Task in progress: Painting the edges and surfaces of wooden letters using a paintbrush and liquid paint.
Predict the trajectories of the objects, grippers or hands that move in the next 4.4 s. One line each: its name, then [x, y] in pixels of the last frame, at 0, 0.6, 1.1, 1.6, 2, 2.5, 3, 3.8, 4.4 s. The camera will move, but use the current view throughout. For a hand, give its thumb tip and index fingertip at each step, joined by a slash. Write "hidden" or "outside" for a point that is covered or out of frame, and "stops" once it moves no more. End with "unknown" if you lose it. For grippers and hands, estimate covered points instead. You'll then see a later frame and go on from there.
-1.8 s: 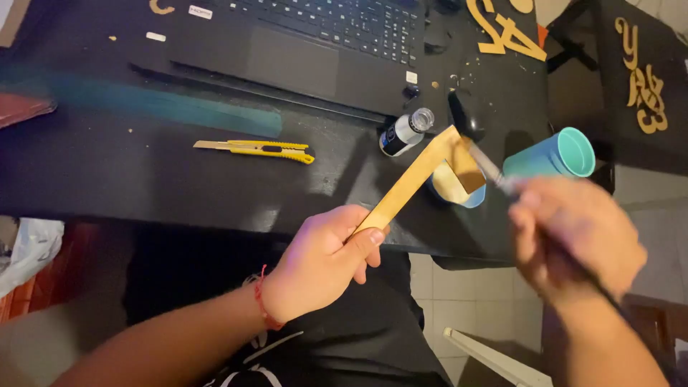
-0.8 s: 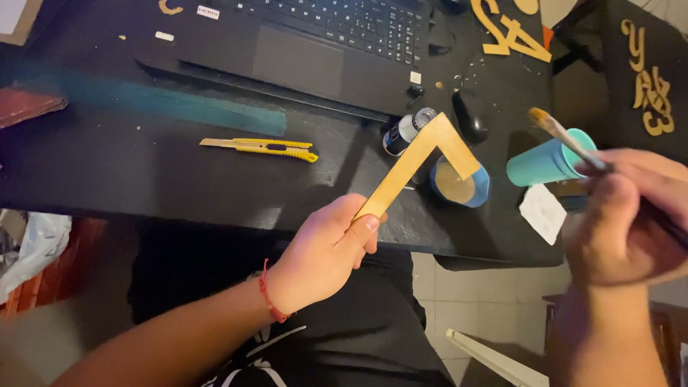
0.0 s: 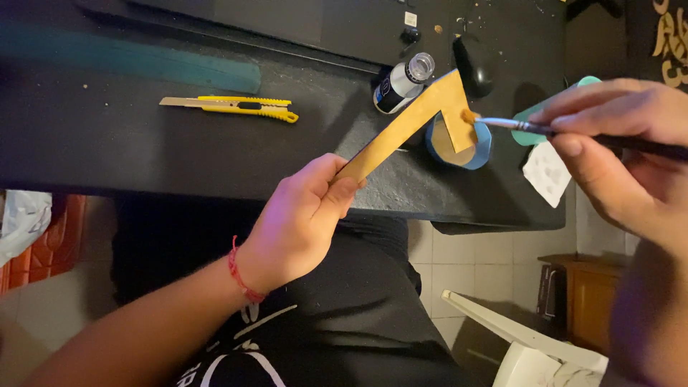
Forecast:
L-shaped wooden cutout: [412, 118] [420, 132] [425, 139] [416, 136] [419, 149] [412, 143] [414, 144] [415, 165] [414, 173]
black-handled paintbrush: [613, 141] [627, 111] [629, 132] [606, 184] [589, 144] [594, 226] [597, 234] [593, 196] [607, 209]
left hand: [354, 179]/[349, 200] [359, 189]/[362, 206] [365, 194]/[351, 217] [357, 192]/[350, 211] [356, 198]/[351, 220] [349, 196]/[349, 213] [344, 198]/[347, 216] [344, 211]/[347, 233] [343, 212]/[343, 238]
right hand: [561, 148]/[564, 127] [587, 117]/[594, 100] [602, 136]/[568, 127] [543, 186]/[534, 191] [524, 144]/[520, 136] [568, 241]/[544, 222] [549, 246]/[536, 223] [555, 207]/[545, 193] [569, 212]/[553, 196]

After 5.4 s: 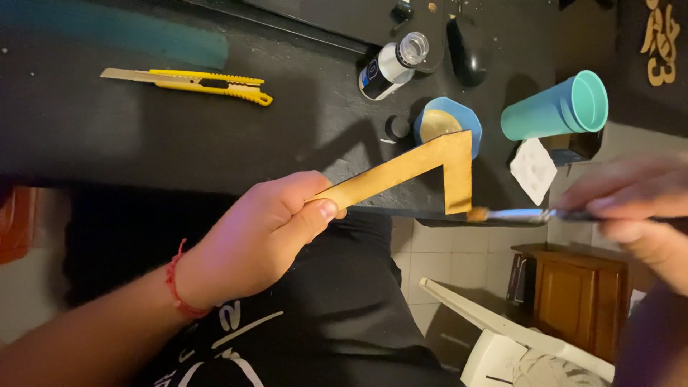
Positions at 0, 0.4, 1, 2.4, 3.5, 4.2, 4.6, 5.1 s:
L-shaped wooden cutout: [409, 166] [410, 176] [412, 182] [407, 162] [340, 123] [337, 223] [305, 213] [318, 182]
black-handled paintbrush: [602, 216] [600, 179] [611, 149] [558, 264] [500, 210] [503, 200] [496, 148] [463, 211]
left hand: [327, 207]/[322, 235] [331, 216]/[310, 240] [332, 217]/[321, 241] [332, 207]/[308, 232] [350, 183]/[364, 183] [289, 298]/[281, 111] [290, 265]/[264, 145] [307, 218]/[277, 135]
right hand: [619, 227]/[589, 213] [590, 184]/[557, 162] [630, 155]/[604, 130] [522, 242]/[531, 229] [448, 175]/[476, 212] [441, 194]/[490, 207] [460, 169]/[445, 171] [439, 195]/[441, 196]

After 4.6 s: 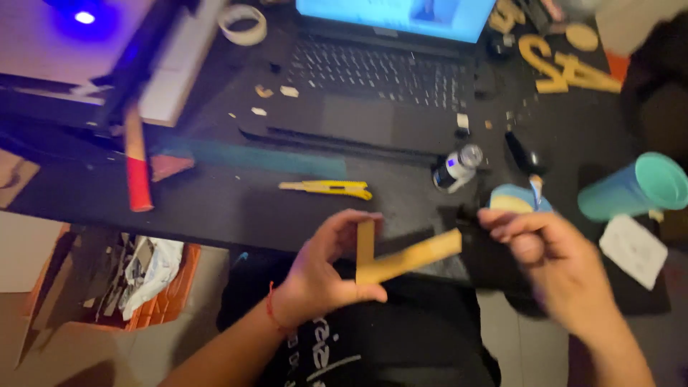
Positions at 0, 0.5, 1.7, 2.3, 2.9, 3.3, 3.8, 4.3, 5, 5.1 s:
L-shaped wooden cutout: [394, 264] [403, 250] [399, 250] [398, 251] [398, 250] [396, 248] [396, 248] [397, 248] [419, 243] [423, 248]
black-handled paintbrush: [543, 220] [535, 279] [522, 245] [503, 266] [462, 295] [508, 285] [477, 298] [539, 276] [583, 304] [578, 316]
left hand: [384, 301]/[369, 220] [395, 278]/[375, 217] [391, 281]/[372, 221] [390, 280]/[374, 221] [391, 280]/[372, 220] [391, 277]/[372, 218] [388, 277]/[371, 219] [392, 276]/[371, 217] [392, 278]/[360, 213] [397, 283]/[363, 218]
right hand: [515, 237]/[504, 240] [510, 265]/[512, 266] [483, 229]/[477, 241] [458, 244]/[458, 249] [444, 273]/[446, 272] [486, 266]/[494, 267] [457, 268]/[460, 275] [524, 255]/[515, 258] [554, 273]/[560, 267] [547, 278]/[552, 265]

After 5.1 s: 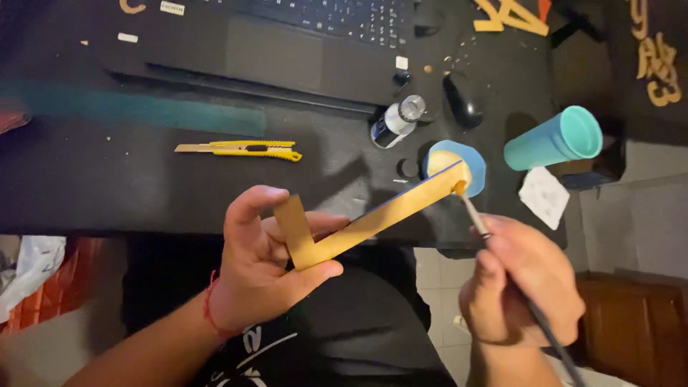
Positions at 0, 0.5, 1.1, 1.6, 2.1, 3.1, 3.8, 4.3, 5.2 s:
L-shaped wooden cutout: [360, 230] [368, 237] [370, 243] [365, 241] [358, 243] [355, 237] [365, 244] [361, 247] [365, 239]
black-handled paintbrush: [520, 296] [530, 313] [502, 318] [490, 299] [558, 290] [548, 302] [596, 276] [635, 240] [527, 315]
left hand: [332, 272]/[284, 200] [348, 280]/[296, 207] [354, 290]/[297, 215] [351, 284]/[295, 215] [343, 287]/[287, 206] [336, 278]/[282, 200] [338, 288]/[287, 204] [336, 287]/[290, 201] [340, 281]/[287, 200]
right hand: [492, 256]/[496, 240] [501, 271]/[500, 255] [471, 273]/[480, 278] [453, 256]/[449, 255] [489, 222]/[479, 225] [480, 249]/[477, 247] [542, 229]/[541, 231] [594, 208]/[587, 199] [488, 263]/[485, 267]

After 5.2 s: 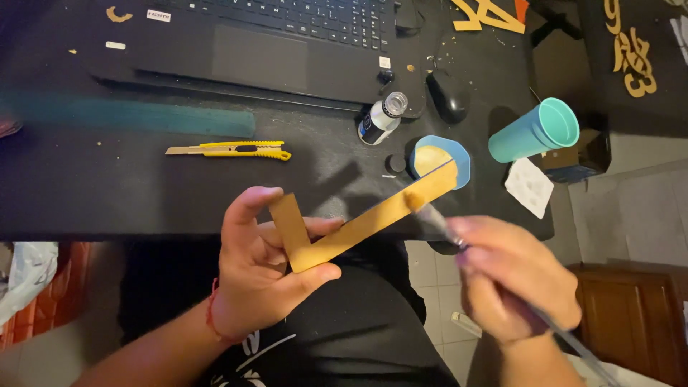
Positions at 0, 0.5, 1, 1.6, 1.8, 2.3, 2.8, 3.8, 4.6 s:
L-shaped wooden cutout: [355, 230] [355, 237] [363, 229] [358, 228] [361, 228] [361, 223] [357, 222] [349, 221] [394, 215]
black-handled paintbrush: [511, 296] [562, 243] [463, 341] [578, 263] [497, 307] [455, 330] [467, 316] [583, 200] [630, 229]
left hand: [332, 272]/[279, 195] [334, 281]/[282, 199] [349, 272]/[296, 204] [343, 272]/[285, 201] [344, 273]/[287, 200] [347, 270]/[289, 198] [343, 268]/[283, 195] [338, 268]/[275, 197] [374, 255]/[349, 160]
right hand: [473, 250]/[470, 252] [513, 221]/[519, 214] [410, 305]/[418, 305] [532, 210]/[536, 219] [453, 255]/[459, 260] [405, 293]/[419, 290] [455, 310]/[433, 280] [516, 148]/[513, 152] [601, 245]/[593, 204]

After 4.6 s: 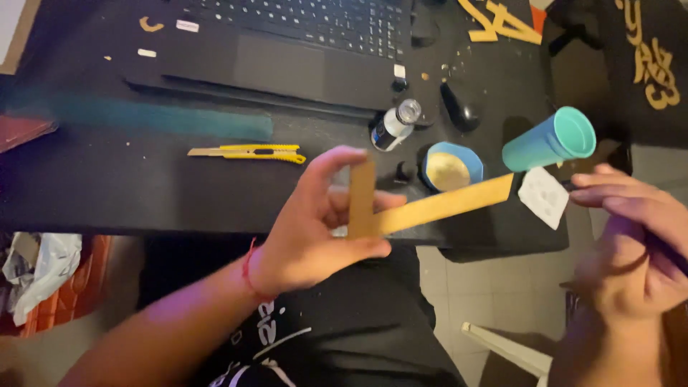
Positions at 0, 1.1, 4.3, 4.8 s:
L-shaped wooden cutout: [409, 215] [643, 123] [512, 65] [512, 65]
black-handled paintbrush: [651, 236] hidden hidden [489, 179]
O-shaped wooden cutout: hidden hidden outside [418, 87]
left hand: [388, 254]/[366, 161] [418, 249]/[413, 206] [406, 218]/[394, 216] [302, 168]/[327, 165]
right hand: [620, 251]/[612, 210] [616, 177]/[633, 140] [653, 89]/[648, 102] [427, 169]/[432, 192]

